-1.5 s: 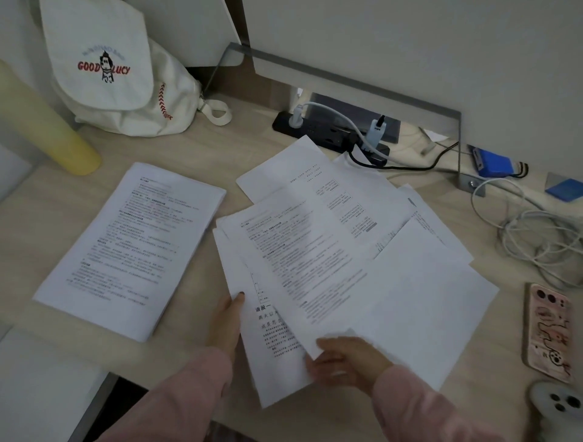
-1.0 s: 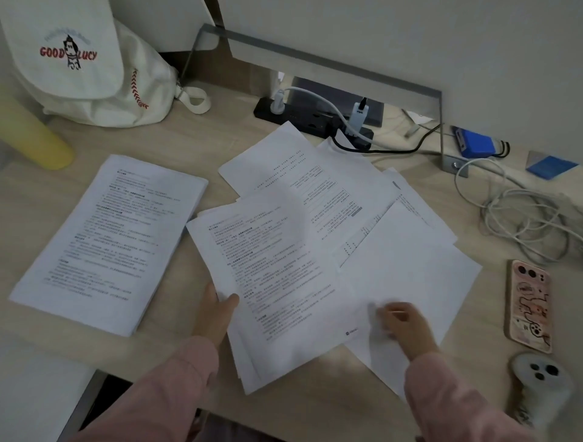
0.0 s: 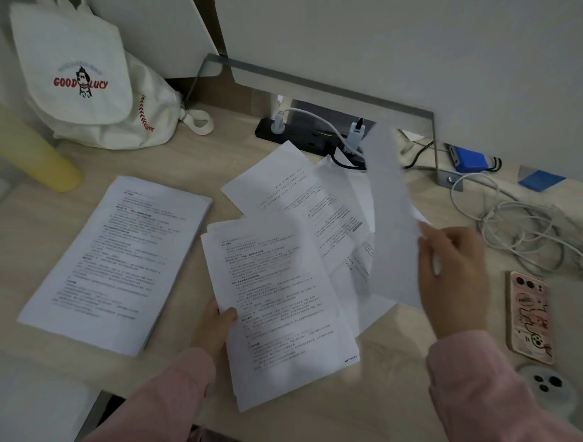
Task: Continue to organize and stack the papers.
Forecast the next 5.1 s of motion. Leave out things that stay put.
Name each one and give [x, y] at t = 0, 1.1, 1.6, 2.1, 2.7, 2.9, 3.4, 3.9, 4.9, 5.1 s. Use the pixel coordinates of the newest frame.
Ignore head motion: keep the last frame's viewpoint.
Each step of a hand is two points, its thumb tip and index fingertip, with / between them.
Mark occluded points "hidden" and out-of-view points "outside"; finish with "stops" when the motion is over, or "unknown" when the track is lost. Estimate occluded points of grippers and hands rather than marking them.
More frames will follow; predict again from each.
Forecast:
gathered stack of printed papers: [278, 308] [276, 304] [275, 303] [275, 302] [279, 307] [281, 308] [280, 308] [282, 308] [279, 296] [277, 292]
printed paper sheet: [396, 223] [269, 289] [269, 300] [269, 299] [278, 305] [281, 306] [281, 307] [283, 311] hidden hidden
printed paper sheet: [296, 196] [296, 196] [296, 196] [298, 197] [365, 244] [362, 242] [393, 247] [360, 249] [285, 304] [282, 300]
printed paper sheet: [344, 187] [344, 187] [344, 187] [358, 188] [422, 223] [416, 217] [359, 301] [359, 301] [387, 253] [380, 257]
left hand: [237, 312]/[240, 297] [249, 304]/[248, 293] [231, 305]/[233, 292] [229, 308]/[233, 295] [237, 309]/[241, 296] [237, 308]/[241, 296] [238, 309]/[240, 296] [239, 299]/[247, 298] [232, 287]/[226, 285] [229, 284]/[227, 282]
right hand: [426, 239]/[421, 227] [285, 289]/[275, 280] [346, 254]/[345, 254] [337, 249]/[337, 253] [412, 282]/[447, 268] [403, 264]/[436, 247] [466, 254]/[449, 257] [404, 275]/[396, 272] [343, 225]/[339, 196] [349, 232]/[349, 198]

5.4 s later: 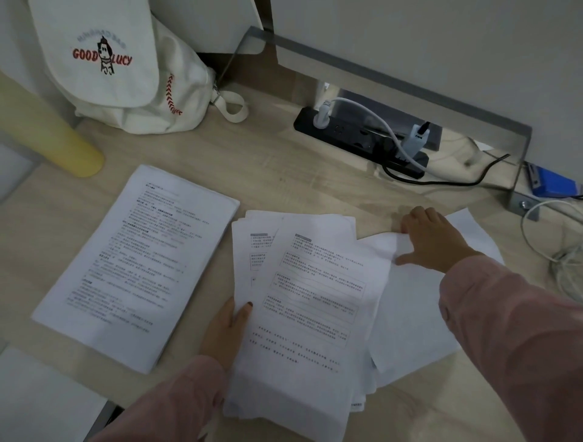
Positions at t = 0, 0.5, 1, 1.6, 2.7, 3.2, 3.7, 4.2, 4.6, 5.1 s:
gathered stack of printed papers: [302, 317] [300, 320] [304, 320] [289, 332] [320, 329] [323, 326] [325, 324] [321, 325] [331, 325] [318, 317]
printed paper sheet: [305, 321] [302, 326] [308, 320] [288, 328] hidden hidden hidden hidden hidden hidden
printed paper sheet: [421, 292] [437, 299] [431, 213] [367, 303] [336, 327] [329, 323] [330, 322] [325, 321] hidden hidden
printed paper sheet: [468, 348] [468, 348] [468, 348] [468, 348] [468, 348] [468, 309] [487, 309] outside [374, 384] [317, 371]
left hand: [250, 303]/[248, 295] [246, 301]/[251, 297] [248, 307]/[250, 304] [265, 327]/[268, 319] [265, 312]/[268, 313] [272, 324]/[270, 309] [271, 324]/[271, 311] [272, 324]/[268, 310] [265, 313]/[265, 310] [282, 328]/[279, 306]
right hand: [391, 259]/[404, 222] [428, 246]/[430, 236] [463, 259]/[464, 263] [325, 328]/[322, 327] [405, 341]/[394, 334] [474, 340]/[468, 338] [448, 312]/[446, 302] outside/[578, 267] [412, 326]/[403, 328] [366, 296]/[390, 274]

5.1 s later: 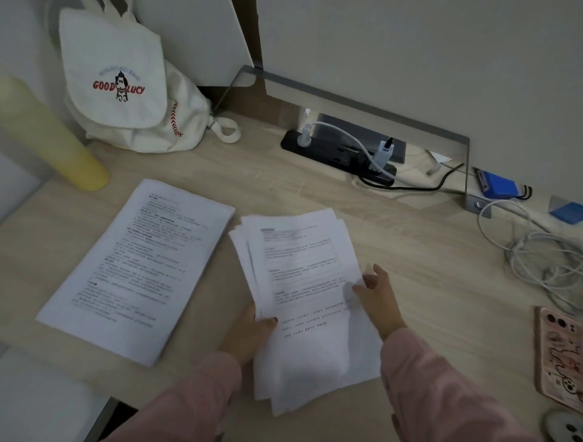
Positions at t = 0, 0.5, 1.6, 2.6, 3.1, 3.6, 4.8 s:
gathered stack of printed papers: [310, 305] [348, 207] [363, 261] [135, 263] [148, 274] [189, 273] [256, 211]
left hand: [277, 316]/[274, 299] [283, 254]/[290, 226] [302, 277]/[303, 252] [80, 245]/[94, 234] [97, 264]/[109, 248] [144, 268]/[145, 264] [185, 212]/[193, 193]
right hand: [351, 283]/[370, 264] [400, 238]/[399, 212] [397, 296]/[391, 284] [178, 279]/[185, 268] [196, 284]/[192, 279] [227, 277]/[228, 259] [307, 239]/[298, 223]

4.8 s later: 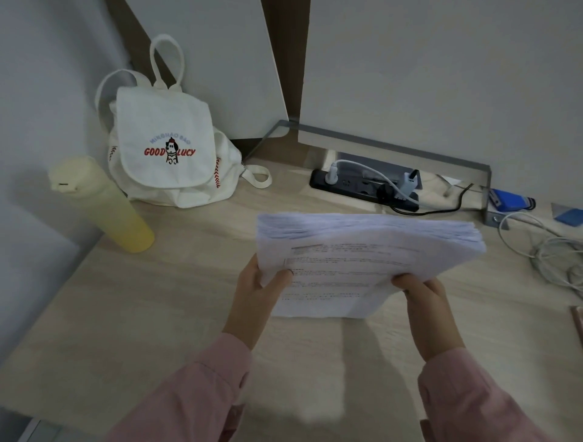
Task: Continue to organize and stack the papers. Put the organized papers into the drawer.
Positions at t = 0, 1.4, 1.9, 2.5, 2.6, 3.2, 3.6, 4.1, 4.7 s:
gathered stack of printed papers: [351, 262] [374, 266] [366, 301] [350, 308] [351, 317] [327, 279] [334, 262] [349, 277] outside
left hand: [292, 273]/[296, 255] [345, 221]/[342, 232] [287, 294]/[293, 284] [278, 293]/[286, 283] [276, 291]/[284, 284] [291, 278]/[287, 263] [292, 265]/[289, 240] [294, 294]/[281, 273] outside
right hand: [392, 280]/[387, 268] [442, 298]/[428, 280] [430, 321]/[423, 304] [417, 320]/[406, 306] [422, 323]/[406, 310] [366, 336]/[360, 315] [387, 298]/[382, 274] [386, 296]/[382, 291] [308, 415]/[282, 389]

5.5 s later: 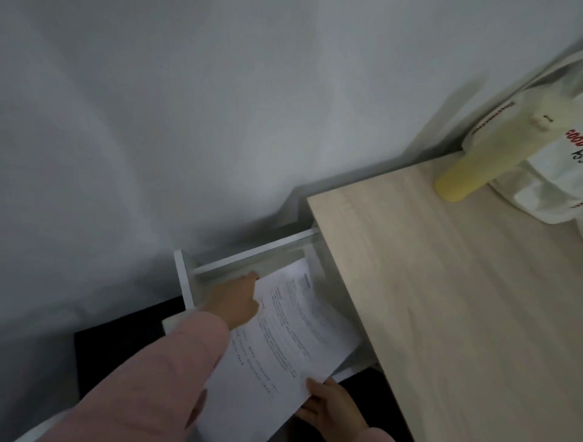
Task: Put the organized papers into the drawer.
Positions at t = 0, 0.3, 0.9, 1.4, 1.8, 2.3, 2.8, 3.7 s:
gathered stack of printed papers: [271, 346] [288, 317] [286, 299] [283, 297] [283, 297] [288, 297] [288, 297] hidden
white desk drawer: [269, 314] [269, 314] [269, 314] [269, 314] [269, 314] [269, 314] [284, 325] [336, 307]
left hand: [255, 294]/[261, 282] [267, 276]/[270, 256] [249, 296]/[227, 285] [245, 286]/[230, 272] [242, 283]/[236, 275] [241, 288]/[223, 263] [237, 288]/[202, 260] [349, 264]/[327, 233]
right hand: [299, 378]/[297, 363] [310, 341]/[311, 334] [321, 326]/[318, 323] [324, 316]/[326, 312] [309, 324]/[308, 316] [313, 323]/[302, 313] [375, 290]/[372, 265] [377, 297]/[371, 267]

